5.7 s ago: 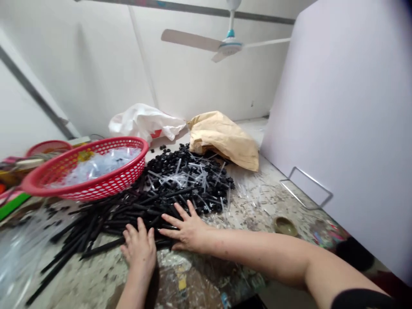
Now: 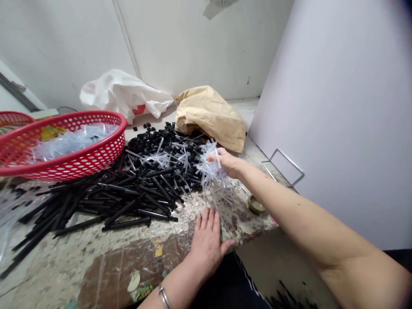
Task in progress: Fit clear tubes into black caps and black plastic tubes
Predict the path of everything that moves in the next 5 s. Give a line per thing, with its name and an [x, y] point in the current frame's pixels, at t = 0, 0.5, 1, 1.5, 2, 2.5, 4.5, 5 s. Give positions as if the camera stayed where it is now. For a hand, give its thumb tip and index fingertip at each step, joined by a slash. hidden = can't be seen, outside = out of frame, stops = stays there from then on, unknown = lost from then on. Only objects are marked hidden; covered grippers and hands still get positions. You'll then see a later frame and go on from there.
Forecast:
bunch of short clear tubes: [211, 166] [217, 159] [218, 166] [215, 192] [209, 194] [212, 195] [210, 183] [210, 183]
left hand: [232, 241]/[219, 213] [228, 194]/[223, 184] [223, 192]/[227, 180] [207, 225]/[208, 224] [215, 213]/[203, 188] [208, 209]/[200, 187] [197, 189]/[197, 176] [198, 191]/[197, 178]
right hand: [208, 159]/[213, 154] [215, 153]/[218, 149] [213, 158]/[217, 154] [208, 187]/[214, 179] [203, 191]/[214, 175] [229, 180]/[224, 173] unknown

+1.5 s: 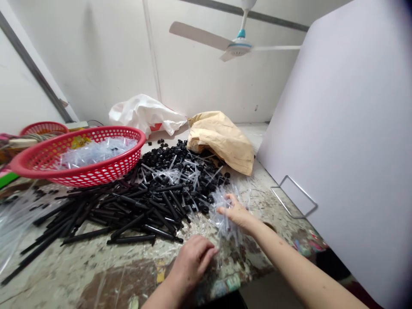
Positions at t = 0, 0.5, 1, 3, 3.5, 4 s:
bunch of short clear tubes: [225, 215] [218, 216] [221, 218] [219, 204] stops
tan paper bag: [221, 140] [221, 140] [221, 140] hidden hidden [217, 132]
left hand: [215, 250]/[216, 249] [223, 238]/[213, 208] [217, 233]/[210, 208] [207, 209]/[207, 195] [207, 211]/[207, 197] [204, 208]/[208, 194]
right hand: [218, 208]/[224, 200] [213, 212]/[224, 196] [240, 203]/[235, 196] unknown

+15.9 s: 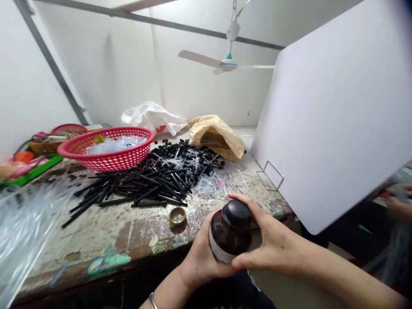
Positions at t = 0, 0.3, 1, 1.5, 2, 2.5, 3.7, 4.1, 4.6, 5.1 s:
brown glass bottle: [229, 235] [218, 238] [215, 244] [211, 244] [199, 248] [197, 250] [201, 262] [198, 261] stops
black bottle cap: [237, 213] [225, 216] [222, 222] [212, 219] [213, 216] stops
translucent bottle stopper: hidden hidden hidden hidden [206, 230] [204, 231] [206, 239] [203, 238] [204, 235] [202, 233]
left hand: [241, 268]/[224, 213] [227, 270]/[208, 216] [223, 276]/[208, 223] [221, 275]/[204, 222] [208, 276]/[190, 228] [206, 279]/[187, 230] [209, 297]/[193, 237] [206, 292]/[192, 236] [207, 293]/[194, 236] [207, 292]/[195, 235]
right hand: [238, 260]/[230, 196] [222, 225]/[224, 213] [222, 238]/[212, 214] [215, 224]/[207, 230] [218, 220]/[210, 212] [205, 236]/[191, 205] [203, 252]/[220, 262] [207, 254]/[214, 258] [201, 244]/[220, 250] [199, 242]/[215, 247]

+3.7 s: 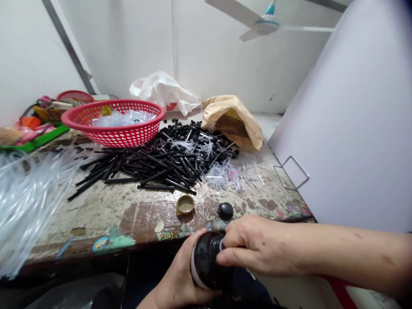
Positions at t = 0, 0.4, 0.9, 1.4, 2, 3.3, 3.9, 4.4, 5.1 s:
brown glass bottle: [209, 260] [206, 257] [209, 258] [207, 256] [204, 253] [212, 237] [219, 216] [212, 212] [210, 210]
translucent bottle stopper: [223, 245] [219, 241] [221, 239] [218, 235] hidden hidden hidden hidden hidden
left hand: [216, 297]/[203, 232] [213, 290]/[201, 230] [215, 293]/[203, 230] [215, 293]/[205, 229] [211, 289]/[196, 228] [225, 277]/[202, 216] [194, 284]/[197, 252] [168, 274]/[174, 264] [164, 270]/[170, 263]
right hand: [221, 262]/[240, 275] [224, 263]/[232, 268] [218, 251]/[240, 260] [215, 247]/[233, 254] [209, 208]/[231, 218] [209, 270]/[208, 216] [223, 234]/[214, 205] [217, 228]/[209, 205] [215, 225]/[208, 203]

